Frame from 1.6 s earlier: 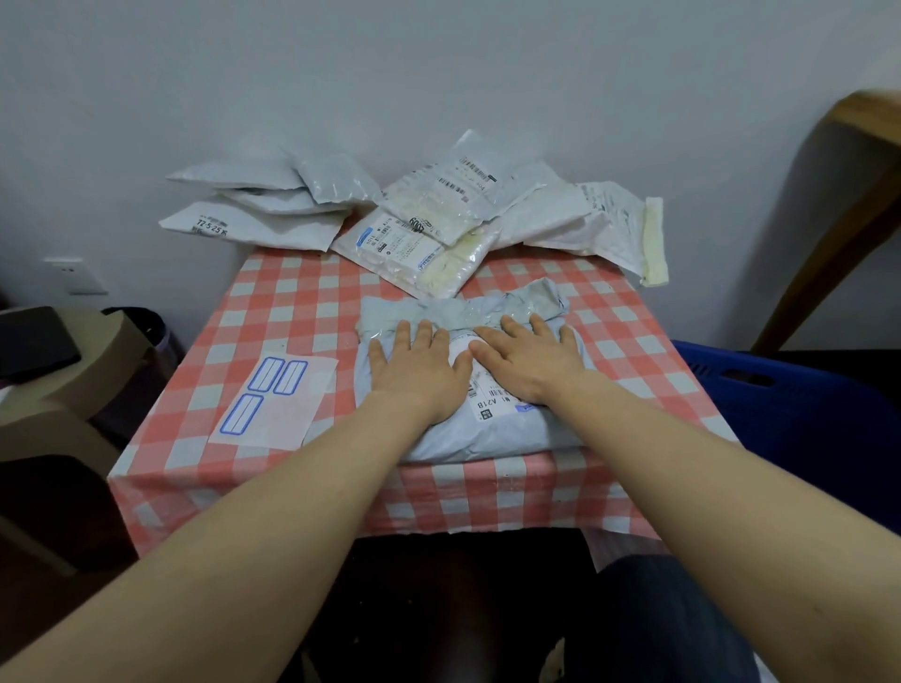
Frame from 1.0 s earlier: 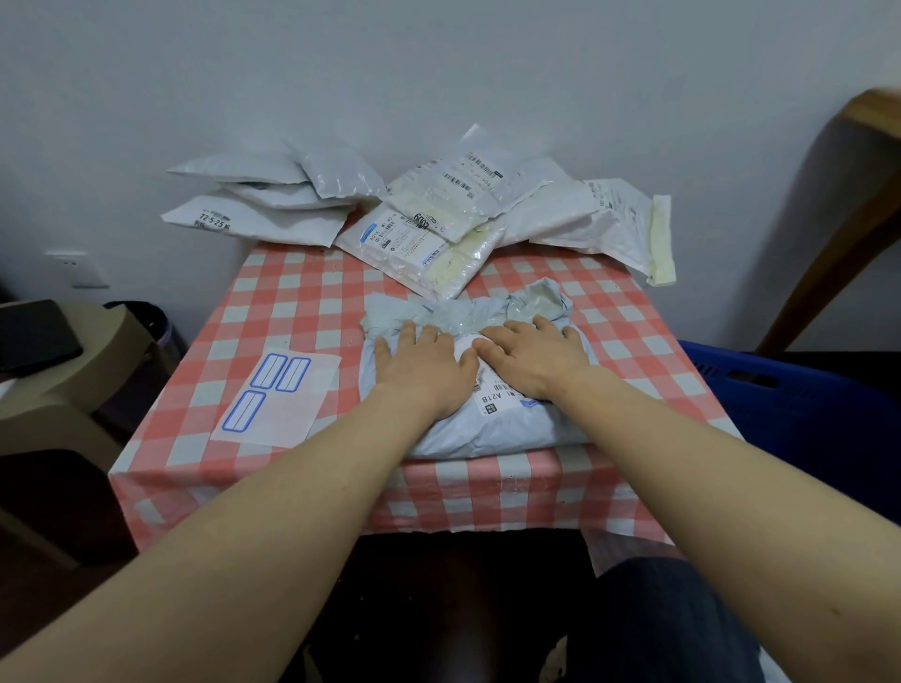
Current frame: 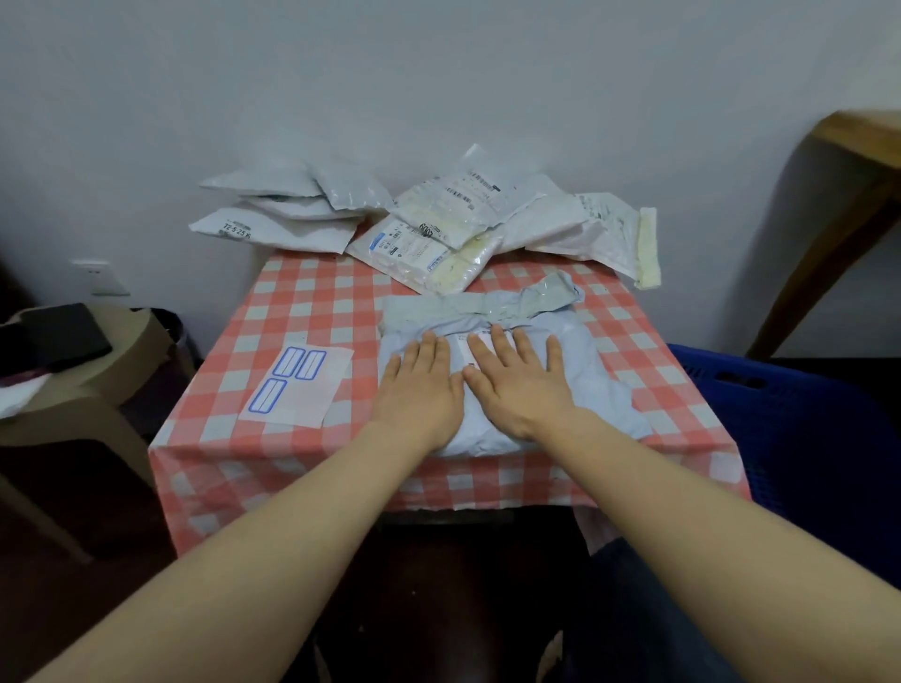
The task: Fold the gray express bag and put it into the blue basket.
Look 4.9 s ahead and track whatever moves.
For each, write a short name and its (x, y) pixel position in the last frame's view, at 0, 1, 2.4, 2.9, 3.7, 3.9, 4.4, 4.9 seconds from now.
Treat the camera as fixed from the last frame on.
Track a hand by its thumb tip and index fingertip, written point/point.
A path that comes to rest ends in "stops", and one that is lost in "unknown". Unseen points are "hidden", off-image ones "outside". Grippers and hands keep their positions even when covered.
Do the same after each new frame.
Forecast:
left hand: (454, 369)/(437, 331) (456, 370)/(441, 339) (526, 362)/(514, 331) (525, 363)/(515, 332) (498, 337)/(476, 301) (495, 340)/(474, 311) (489, 326)/(471, 309) (433, 356)/(419, 326)
right hand: (470, 365)/(476, 331) (470, 367)/(466, 338) (533, 359)/(534, 331) (533, 359)/(533, 331) (511, 324)/(517, 297) (508, 333)/(514, 312) (506, 333)/(515, 308) (449, 354)/(450, 325)

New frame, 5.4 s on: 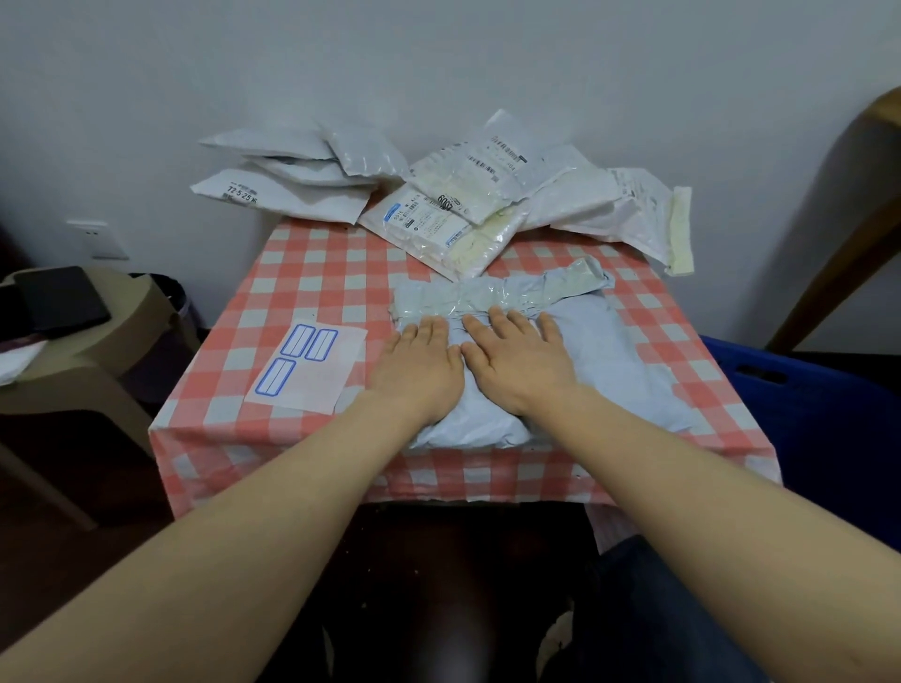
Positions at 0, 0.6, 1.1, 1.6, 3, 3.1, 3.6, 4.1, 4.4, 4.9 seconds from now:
gray express bag: (521, 360) (510, 360) (508, 362) (522, 363) (527, 337) (526, 337) (524, 333) (522, 336) (526, 334) (530, 343)
left hand: (450, 343)/(437, 312) (466, 310)/(452, 283) (497, 331)/(487, 302) (461, 348)/(426, 328) (508, 352)/(492, 313) (508, 353)/(492, 314) (569, 337)/(559, 305) (564, 348)/(557, 316) (545, 315)/(533, 306) (480, 310)/(460, 282)
right hand: (468, 341)/(467, 312) (506, 302)/(501, 274) (516, 326)/(518, 304) (598, 332)/(601, 285) (517, 341)/(515, 310) (518, 343)/(516, 310) (581, 334)/(583, 307) (574, 340)/(576, 317) (586, 311)/(590, 340) (489, 301)/(485, 280)

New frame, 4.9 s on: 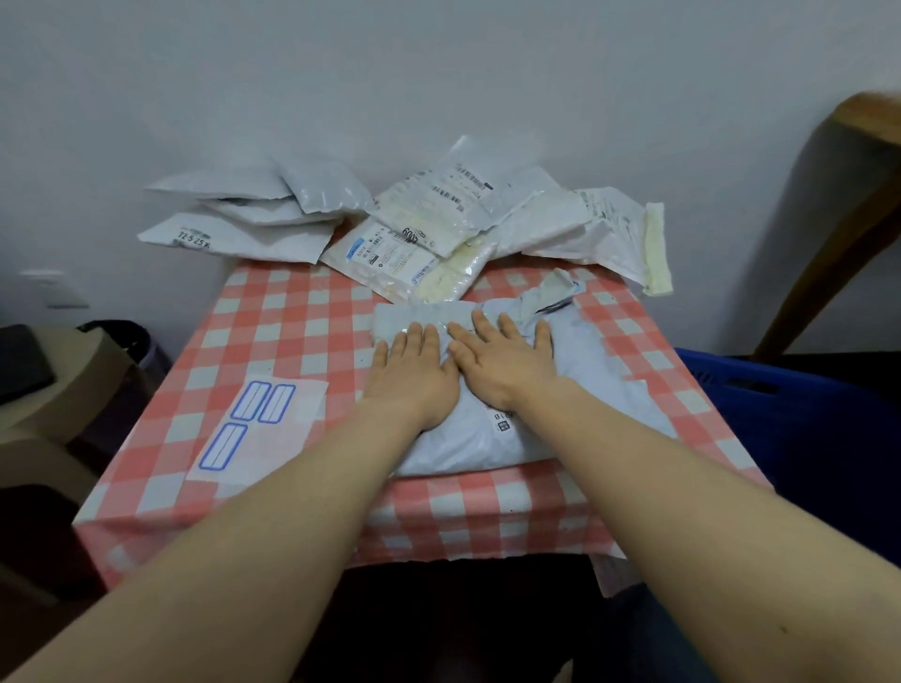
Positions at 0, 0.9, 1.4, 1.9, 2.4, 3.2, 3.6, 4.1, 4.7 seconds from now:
gray express bag: (504, 383) (513, 371) (558, 383) (532, 415) (524, 403) (541, 414) (540, 411) stops
left hand: (447, 352)/(426, 321) (465, 333)/(455, 293) (560, 324)/(534, 286) (560, 369)/(538, 335) (565, 365)/(529, 336) (559, 407)/(534, 362) (559, 410)/(532, 364) (496, 419)/(468, 369) (496, 417)/(473, 377)
right hand: (456, 342)/(452, 317) (485, 315)/(480, 292) (573, 336)/(575, 343) (561, 355)/(572, 328) (566, 356)/(574, 328) (579, 399)/(587, 361) (578, 401)/(584, 362) (514, 415)/(525, 369) (509, 412)/(519, 375)

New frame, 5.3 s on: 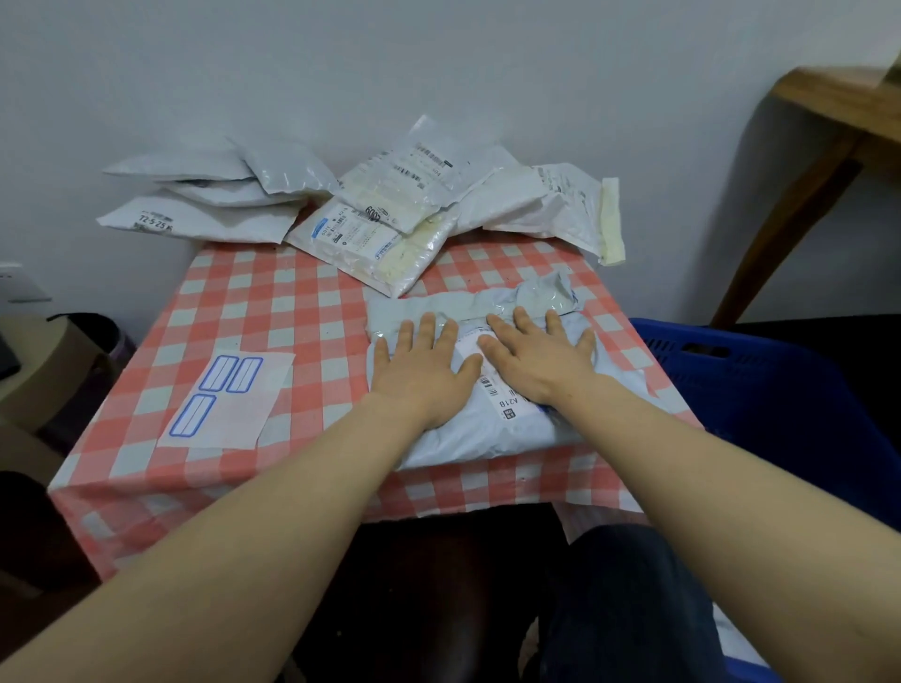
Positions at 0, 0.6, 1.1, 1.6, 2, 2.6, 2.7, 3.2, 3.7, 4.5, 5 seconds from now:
gray express bag: (490, 372) (490, 373) (504, 369) (513, 383) (514, 382) (518, 380) (510, 369) (499, 369) stops
left hand: (474, 354)/(449, 314) (474, 351)/(451, 318) (476, 341)/(468, 292) (517, 364)/(487, 323) (517, 365)/(483, 318) (518, 376)/(495, 334) (504, 355)/(480, 314) (494, 366)/(475, 326) (492, 366)/(475, 329) (468, 362)/(429, 322) (468, 363)/(435, 332)
right hand: (484, 338)/(491, 310) (482, 336)/(487, 313) (548, 322)/(552, 291) (537, 352)/(541, 325) (562, 333)/(557, 319) (533, 368)/(530, 335) (524, 350)/(526, 320) (512, 361)/(513, 329) (511, 361)/(508, 332) (544, 360)/(560, 332) (540, 359)/(551, 339)

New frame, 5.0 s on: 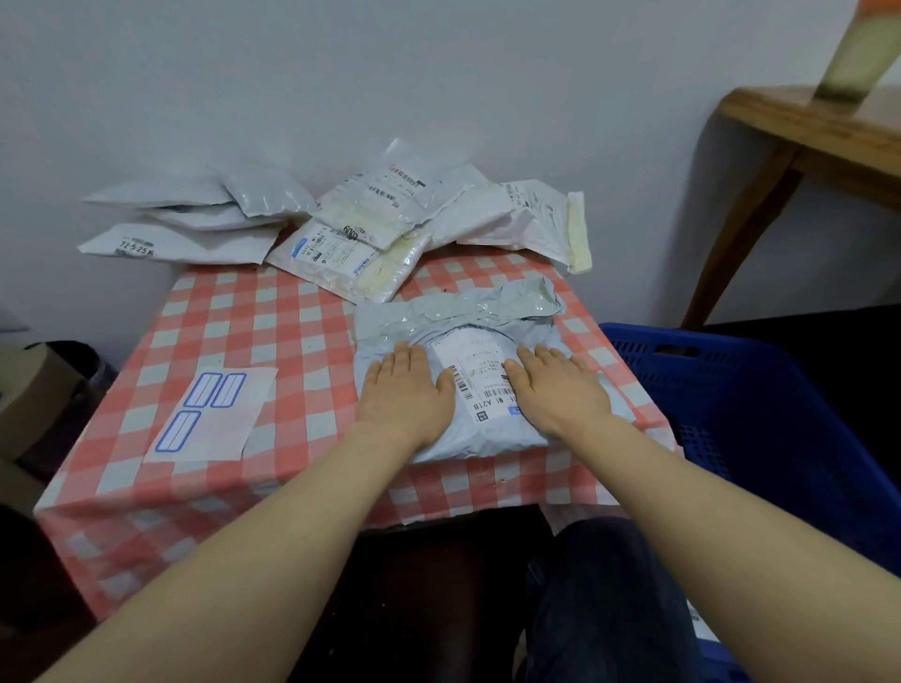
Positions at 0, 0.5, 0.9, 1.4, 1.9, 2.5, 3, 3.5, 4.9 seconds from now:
gray express bag: (473, 375) (471, 373) (470, 379) (470, 381) (464, 373) (589, 322) (836, 435) (773, 488) (667, 438)
left hand: (444, 369)/(412, 341) (445, 367)/(413, 342) (467, 351)/(445, 313) (463, 352)/(443, 323) (450, 347)/(437, 300) (576, 306)/(557, 265) (809, 379)/(786, 335) (774, 401)/(734, 389) (678, 390)/(665, 388)
right hand: (512, 362)/(523, 343) (512, 358)/(519, 354) (471, 333)/(475, 307) (468, 336)/(470, 322) (532, 351)/(567, 344) (649, 338)/(668, 334) (875, 462)/(897, 463) (818, 504)/(829, 516) unknown

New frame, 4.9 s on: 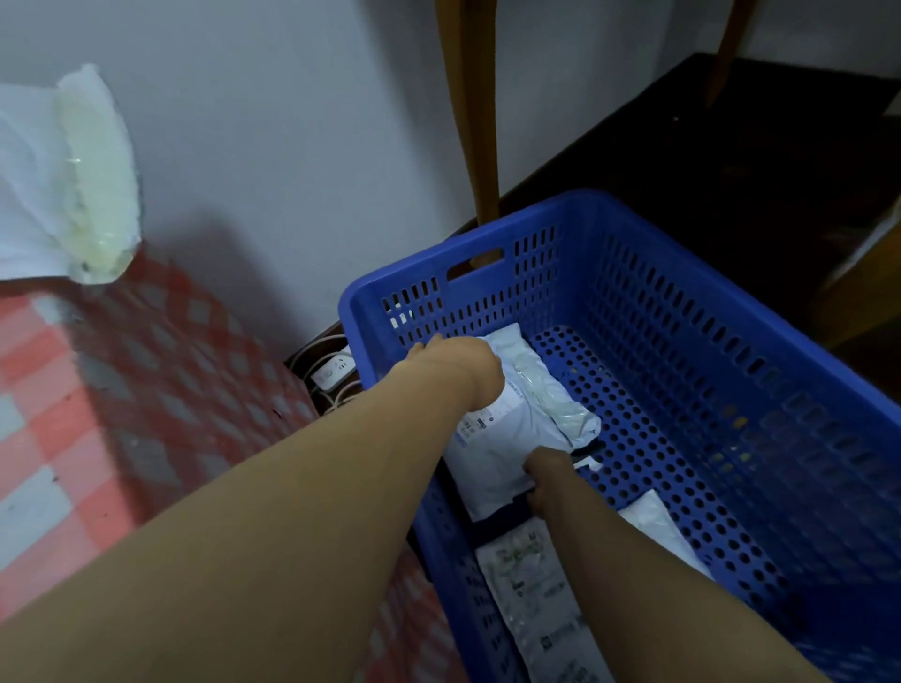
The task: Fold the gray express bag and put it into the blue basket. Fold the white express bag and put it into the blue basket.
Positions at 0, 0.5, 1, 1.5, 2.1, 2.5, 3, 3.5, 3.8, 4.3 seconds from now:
gray express bag: (510, 420) (486, 431) (486, 431) (486, 431) (486, 431) (486, 431) (486, 431) (486, 431) (486, 431) hidden
white express bag with yellowish strip: (49, 183) (49, 183) (49, 183) (49, 183) (29, 185) outside outside hidden hidden outside
left hand: (482, 359)/(468, 353) (435, 297)/(395, 305) unknown

